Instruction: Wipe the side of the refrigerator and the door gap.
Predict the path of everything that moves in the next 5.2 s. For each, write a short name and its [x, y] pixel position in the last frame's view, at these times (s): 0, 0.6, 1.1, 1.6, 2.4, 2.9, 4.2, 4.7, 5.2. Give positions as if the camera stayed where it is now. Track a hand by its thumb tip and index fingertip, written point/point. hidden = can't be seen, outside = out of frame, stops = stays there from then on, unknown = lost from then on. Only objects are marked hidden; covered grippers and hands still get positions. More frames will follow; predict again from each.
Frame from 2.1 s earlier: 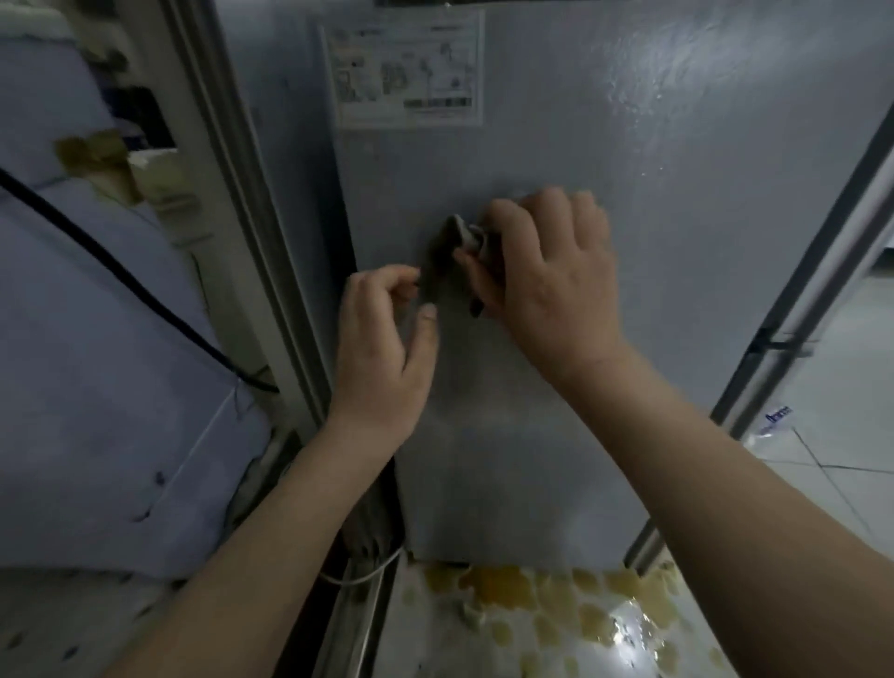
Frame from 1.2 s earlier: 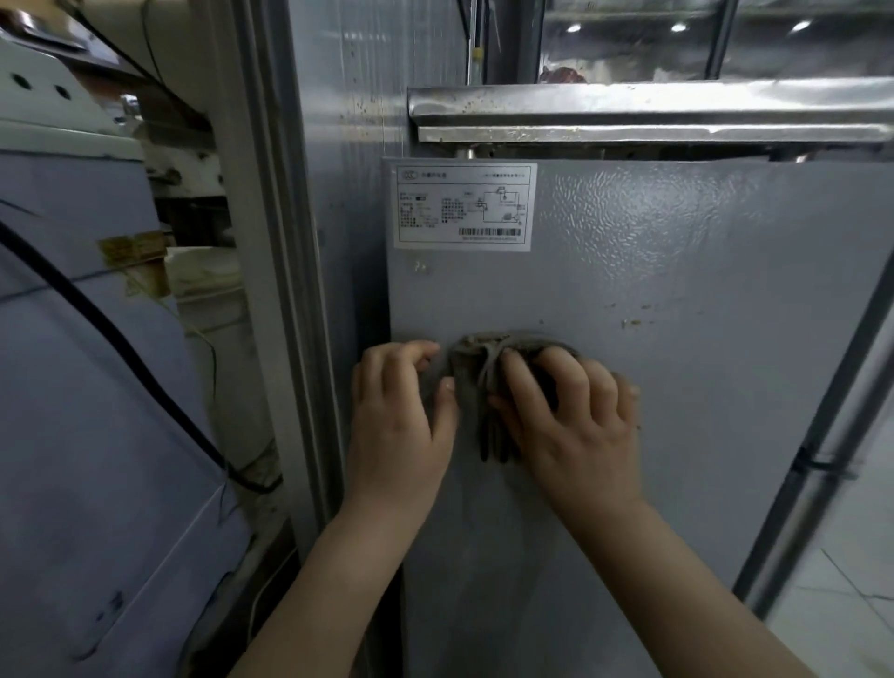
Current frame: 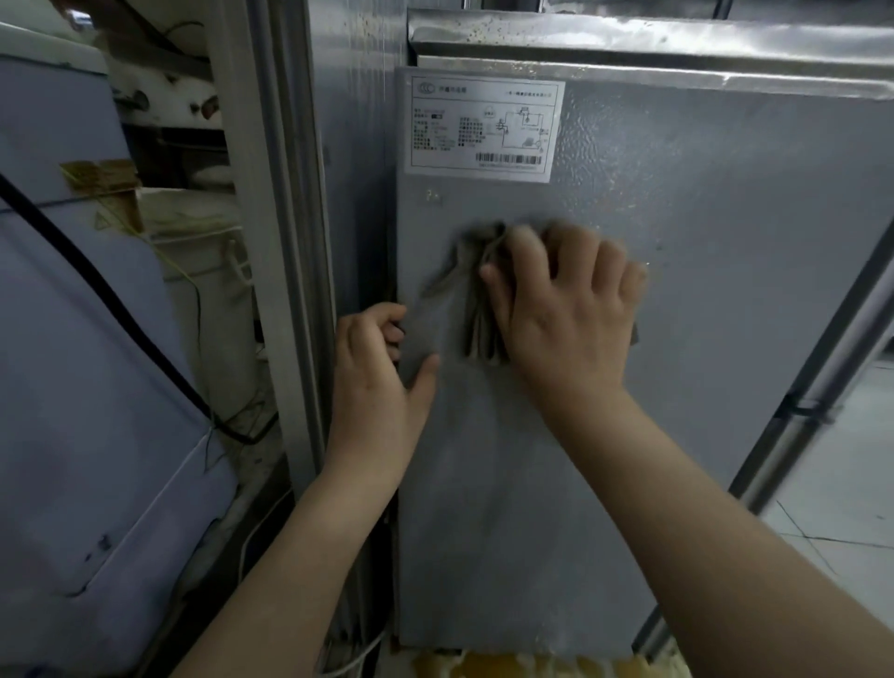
gray-brown cleaning cloth: [510, 287] [453, 315] [511, 245] [542, 386] [603, 390] [656, 301] [744, 306] [631, 400] [513, 456]
left hand: [433, 353]/[397, 308] [444, 420]/[424, 385] [454, 428]/[432, 386] [467, 428]/[447, 385] [512, 384]/[495, 335] [548, 355]/[524, 314] [619, 332]/[584, 310] [463, 434]/[445, 430] [447, 488]/[430, 470]
right hand: [496, 255]/[527, 237] [441, 282]/[470, 270] [499, 212]/[542, 205] [524, 371]/[539, 344] [588, 374]/[599, 345] [662, 288]/[694, 256] [755, 288]/[798, 257] [628, 378]/[649, 355] [490, 449]/[481, 427]

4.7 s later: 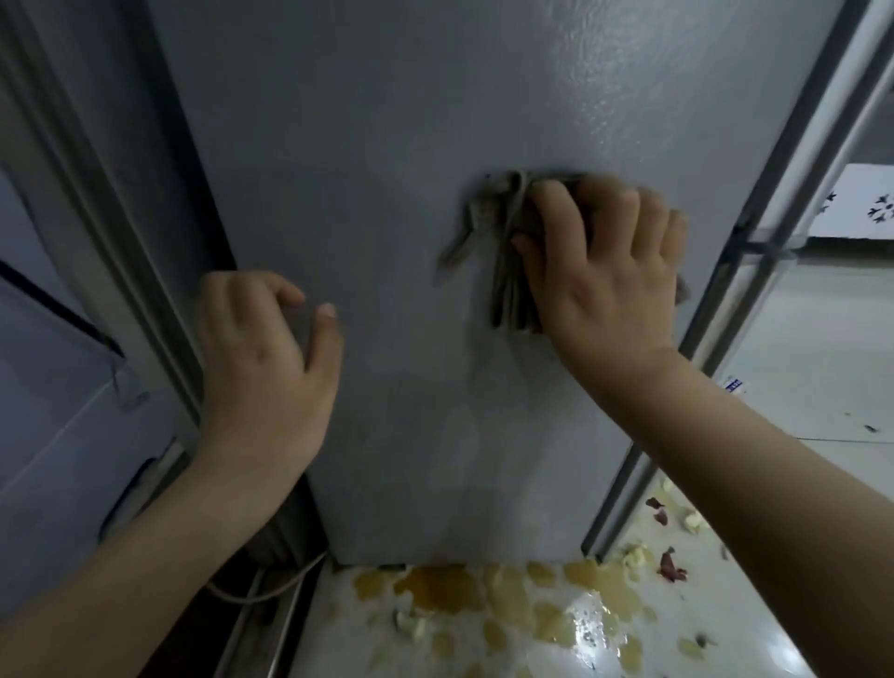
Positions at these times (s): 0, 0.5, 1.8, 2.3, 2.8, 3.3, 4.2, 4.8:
gray-brown cleaning cloth: [538, 245] [402, 334] [394, 450] [343, 351] [402, 274] [492, 430] [533, 433] [567, 345]
left hand: [324, 304]/[300, 300] [329, 381]/[309, 362] [297, 445]/[307, 408] [323, 449]/[327, 418] [358, 430]/[344, 385] [400, 419]/[371, 389] [465, 369]/[406, 351] [477, 370]/[423, 351]
right hand: [534, 216]/[556, 176] [377, 330]/[357, 299] [376, 440]/[363, 426] [331, 342]/[309, 315] [401, 250]/[399, 211] [486, 430]/[459, 405] [540, 425]/[526, 398] [567, 328]/[594, 301]

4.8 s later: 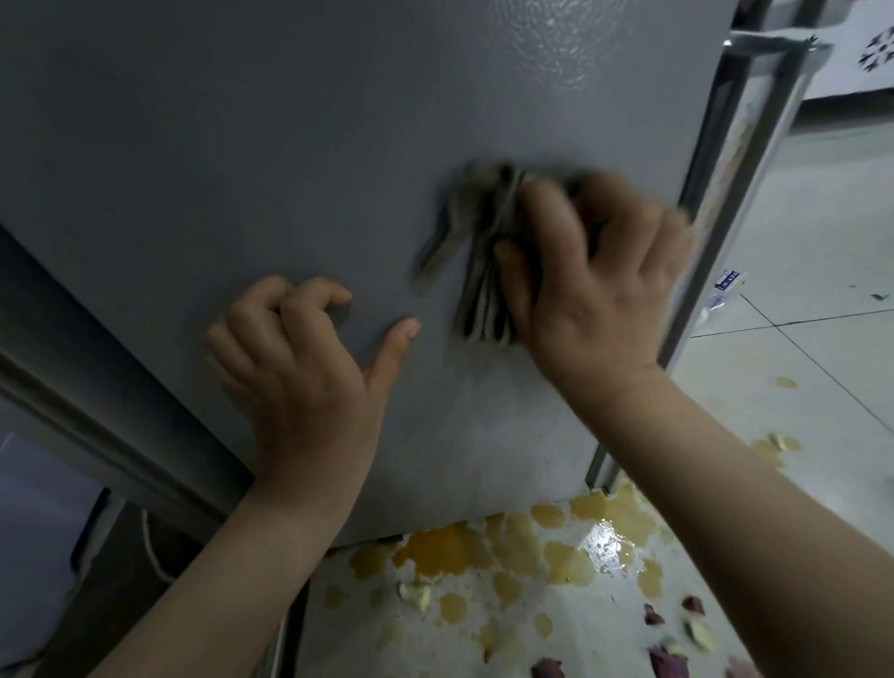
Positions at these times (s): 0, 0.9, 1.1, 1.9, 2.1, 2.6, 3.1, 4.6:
gray-brown cleaning cloth: [514, 252] [523, 372] [524, 425] [532, 453] [525, 474] [517, 440] [514, 486] [474, 493]
left hand: [405, 309]/[325, 297] [417, 345]/[360, 337] [422, 351]/[365, 341] [433, 398]/[395, 383] [436, 408]/[402, 390] [440, 435]/[412, 414] [392, 505]/[359, 481] [352, 533]/[326, 497]
right hand: [511, 228]/[539, 180] [521, 349]/[506, 325] [522, 416]/[495, 404] [528, 441]/[512, 427] [511, 467]/[501, 460] [509, 420]/[497, 414] [491, 486]/[480, 482] [428, 512]/[444, 498]

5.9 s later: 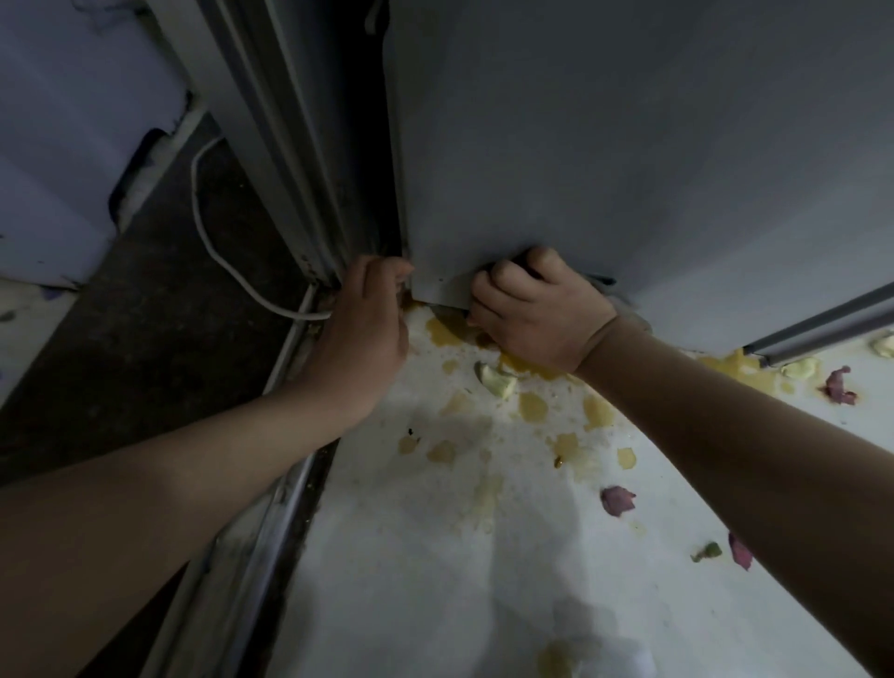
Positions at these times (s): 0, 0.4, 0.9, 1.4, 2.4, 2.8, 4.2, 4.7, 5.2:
gray-brown cleaning cloth: [538, 282] [485, 276] [581, 287] [689, 290] outside hidden hidden hidden hidden
left hand: [389, 305]/[403, 265] [403, 303]/[409, 254] [427, 291]/[433, 239] [507, 311]/[533, 252] outside unknown
right hand: [473, 297]/[484, 290] [423, 276]/[435, 284] [529, 285]/[534, 292] [643, 276]/[630, 280] outside unknown

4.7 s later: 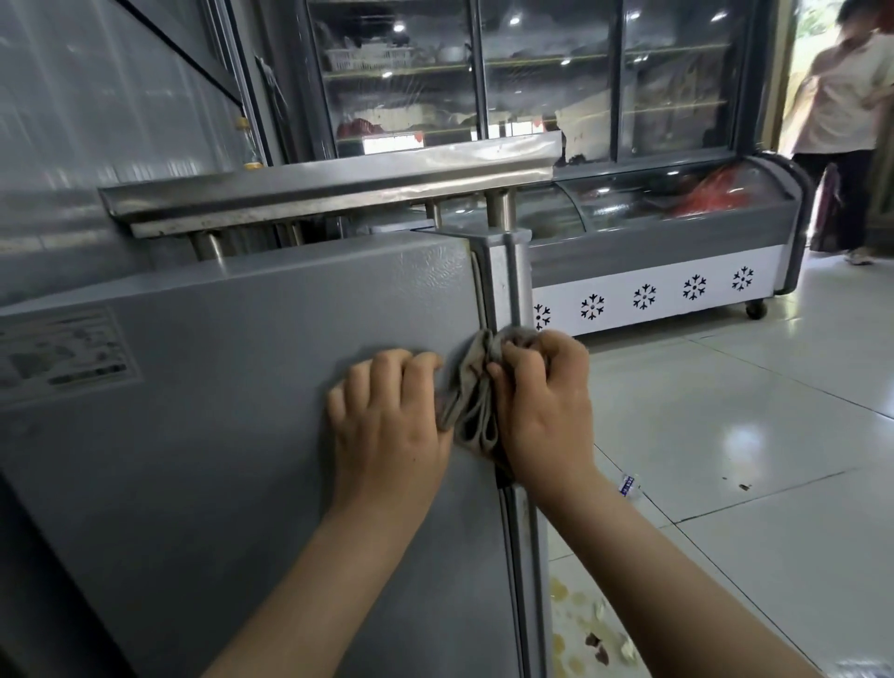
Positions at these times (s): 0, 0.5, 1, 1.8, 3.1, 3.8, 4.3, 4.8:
gray-brown cleaning cloth: [492, 389] [492, 389] [480, 394] [506, 527] outside outside outside [538, 674]
left hand: [438, 405]/[430, 360] [437, 424]/[421, 380] [442, 452]/[422, 414] [460, 555]/[447, 519] outside/[481, 644] outside/[485, 648] outside/[474, 645] [481, 656]/[498, 629]
right hand: [498, 356]/[504, 353] [479, 364]/[514, 344] [490, 345]/[506, 331] [508, 492]/[535, 492] outside [529, 676]/[545, 676] [538, 652]/[552, 652] [544, 612]/[565, 613]

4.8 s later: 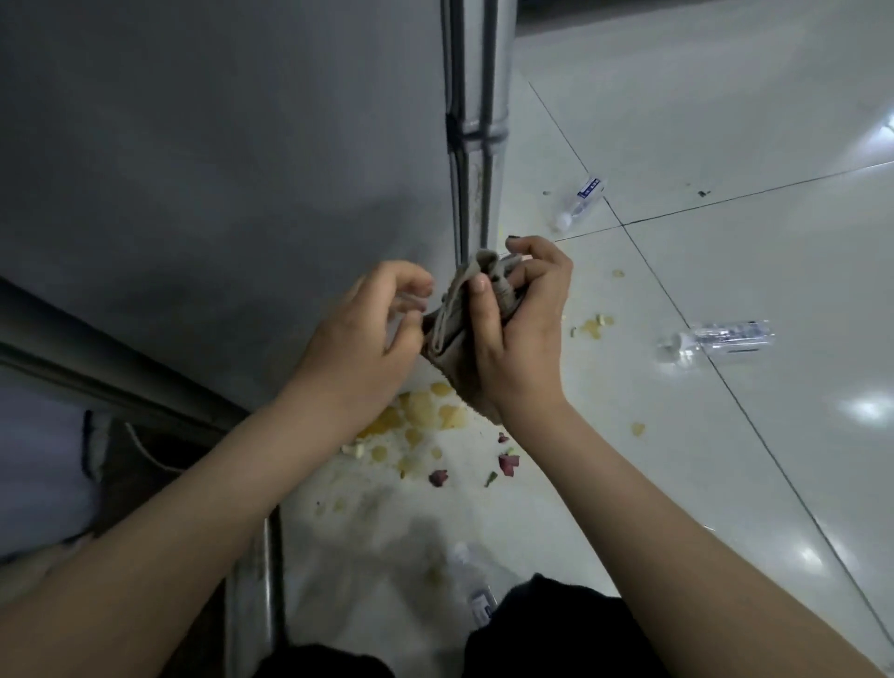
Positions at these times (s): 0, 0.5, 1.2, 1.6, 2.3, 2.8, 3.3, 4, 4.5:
gray-brown cleaning cloth: [468, 322] hidden hidden hidden hidden hidden hidden hidden outside

